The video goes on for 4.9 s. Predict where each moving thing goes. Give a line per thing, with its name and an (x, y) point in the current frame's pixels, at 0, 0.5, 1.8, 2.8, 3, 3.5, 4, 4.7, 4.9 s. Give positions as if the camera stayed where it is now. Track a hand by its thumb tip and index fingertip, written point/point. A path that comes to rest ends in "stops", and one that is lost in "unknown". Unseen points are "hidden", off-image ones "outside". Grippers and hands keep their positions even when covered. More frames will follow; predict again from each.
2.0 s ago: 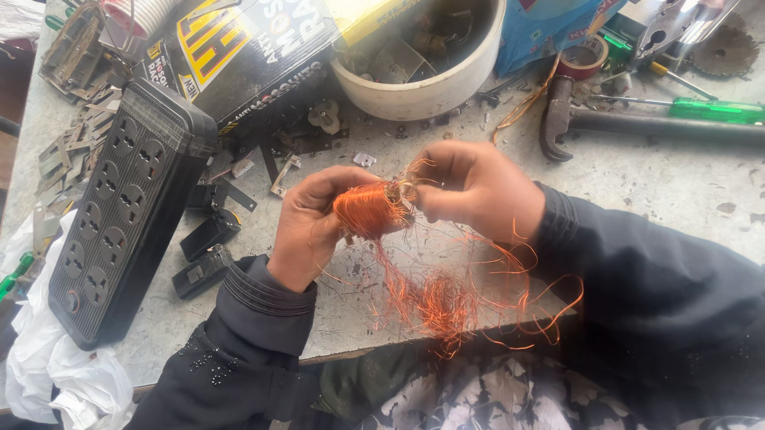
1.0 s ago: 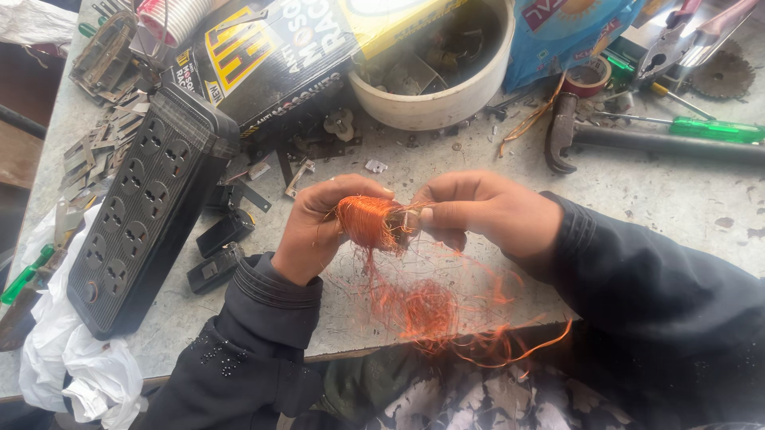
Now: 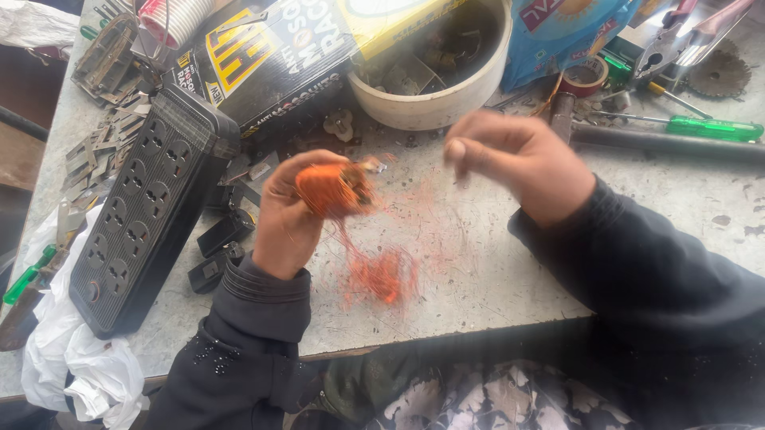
copper wire coil with trailing strands: (335, 190) (373, 217) (394, 198) (416, 197) (411, 194) (399, 195) (401, 199) (395, 198) (396, 205)
left hand: (330, 191)/(338, 162) (375, 216)/(382, 189) (382, 205)/(382, 177) (368, 187)/(360, 175) (384, 199)/(375, 172) (385, 193)/(383, 167) (381, 186)/(391, 166) (376, 185)/(389, 169) (389, 199)/(399, 173)
right hand: (452, 159)/(451, 174) (414, 237)/(405, 225) (455, 173)/(447, 155) (429, 215)/(412, 167) (425, 211)/(417, 158) (411, 225)/(397, 170) (411, 228)/(395, 179) (428, 203)/(410, 183) (427, 201)/(414, 193)

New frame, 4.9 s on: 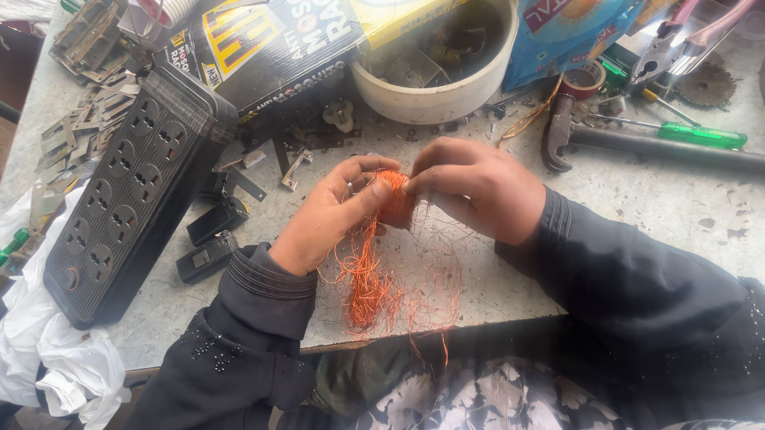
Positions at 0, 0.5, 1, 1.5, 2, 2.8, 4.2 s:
copper wire coil with trailing strands: (393, 198) (344, 160) (372, 179) (380, 176) (394, 204) (377, 172) (369, 158)
left hand: (387, 192)/(395, 166) (339, 156)/(344, 128) (365, 179)/(367, 149) (374, 178)/(370, 151) (388, 223)/(390, 168) (369, 184)/(367, 131) (361, 172)/(356, 121)
right hand: (426, 195)/(413, 187) (441, 180)/(433, 174) (440, 186)/(434, 172) (414, 206)/(419, 193) (476, 108)/(486, 109) (418, 207)/(397, 157) (428, 184)/(418, 159)

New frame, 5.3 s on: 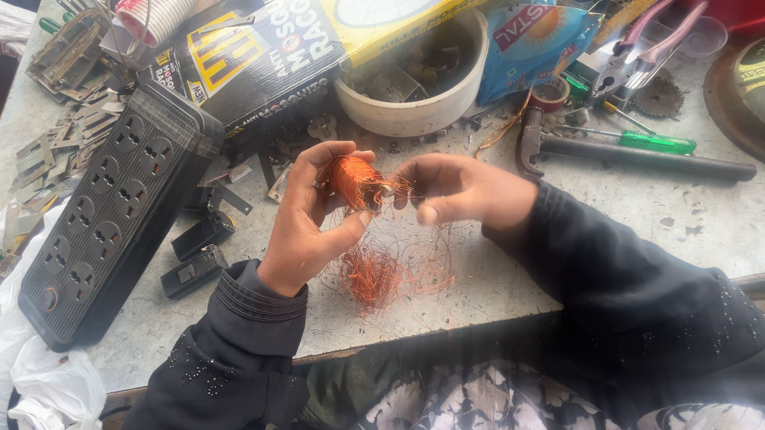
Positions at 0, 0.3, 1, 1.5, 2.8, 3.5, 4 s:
copper wire coil with trailing strands: (357, 184) (368, 191) (344, 167) (334, 162) (363, 189) (364, 192) (368, 183)
claw hammer: (610, 153) (610, 153) (610, 153) (610, 153) (557, 164) (360, 171) (437, 142)
left hand: (364, 217)/(349, 146) (382, 226)/(365, 155) (371, 189)/(338, 142) (343, 176)/(337, 145) (368, 211)/(344, 146) (374, 205)/(331, 135) (375, 204)/(332, 127)
right hand: (422, 219)/(391, 189) (409, 207)/(407, 200) (410, 241)/(408, 234) (419, 196)/(450, 198) (591, 164)/(597, 145) (454, 190)/(423, 140) (480, 211)/(461, 166)

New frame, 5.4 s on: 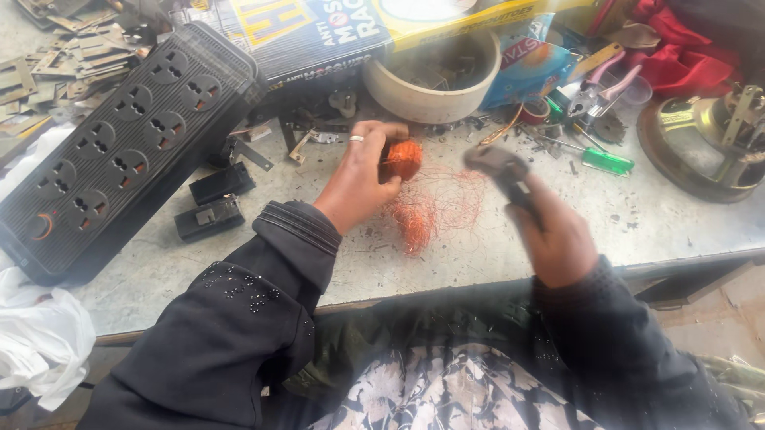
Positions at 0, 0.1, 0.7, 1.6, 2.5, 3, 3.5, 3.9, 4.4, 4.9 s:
copper wire coil with trailing strands: (403, 159) (400, 158) (401, 163) (407, 154) (385, 129) (403, 152) (423, 141) (435, 120) (418, 132) (414, 138)
claw hammer: (521, 195) (512, 186) (490, 135) hidden (549, 181) (575, 178) stops
left hand: (398, 181)/(403, 129) (395, 180)/(398, 139) (393, 175)/(400, 106) (399, 177)/(395, 121) (379, 138)/(380, 112) (405, 178)/(400, 130) (417, 173)/(411, 121) (437, 137)/(431, 99) (422, 150)/(414, 113) (420, 140)/(416, 117)
right hand: (514, 209)/(522, 170) (508, 202)/(513, 163) (503, 168)/(503, 135) (516, 163)/(507, 137) (521, 181)/(520, 156) (484, 96)/(434, 96) (437, 164)/(430, 113) (451, 154)/(455, 102) (456, 151)/(451, 117) (456, 143)/(456, 130)

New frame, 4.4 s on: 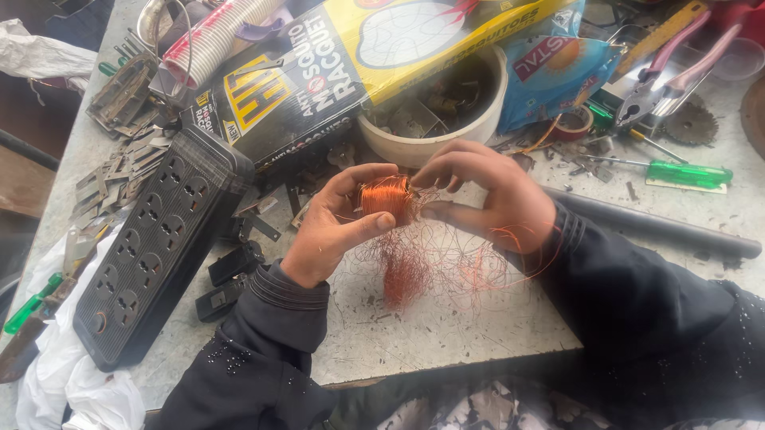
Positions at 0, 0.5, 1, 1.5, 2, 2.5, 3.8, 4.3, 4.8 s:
copper wire coil with trailing strands: (386, 199) (386, 203) (396, 217) (377, 203) (388, 218) (388, 218) (379, 218) (381, 229) (386, 228)
left hand: (390, 219)/(390, 171) (386, 210)/(392, 176) (400, 229)/(403, 191) (374, 212)/(384, 179) (390, 227)/(402, 187) (389, 219)/(402, 193) (381, 225)/(388, 198) (370, 240)/(389, 216) (383, 241)/(395, 215)
right hand: (429, 215)/(417, 180) (431, 203)/(425, 192) (426, 205)/(425, 199) (429, 208)/(424, 177) (458, 209)/(426, 202) (431, 225)/(432, 210) (430, 246)/(427, 240) (420, 252)/(409, 226) (415, 262)/(408, 234)

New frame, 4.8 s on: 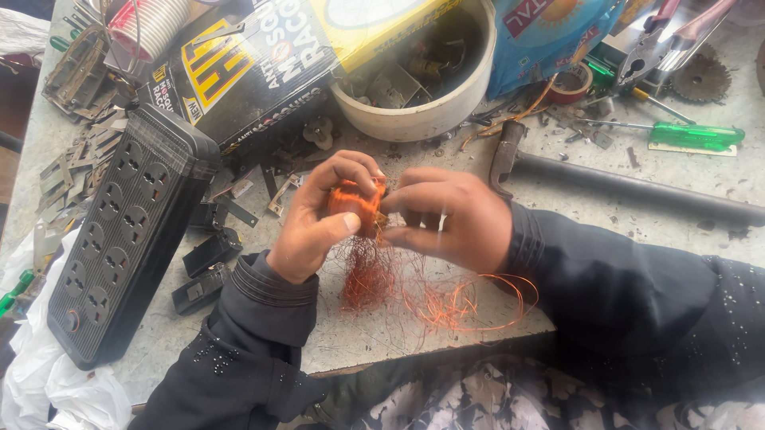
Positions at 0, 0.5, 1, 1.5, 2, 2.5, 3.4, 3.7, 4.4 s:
left hand: (353, 223)/(367, 194) (356, 222)/(369, 192) (362, 226)/(376, 199) (345, 215)/(367, 187) (337, 207)/(360, 176) (343, 207)/(361, 171) (353, 215)/(369, 180) (356, 222)/(373, 196) (347, 211)/(370, 181)
right hand: (391, 243)/(383, 214) (397, 235)/(383, 218) (413, 206)/(410, 197) (410, 216)/(399, 210) (397, 227)/(371, 216) (396, 215)/(392, 207) (402, 221)/(403, 215) (412, 199)/(413, 188) (407, 209)/(391, 176)

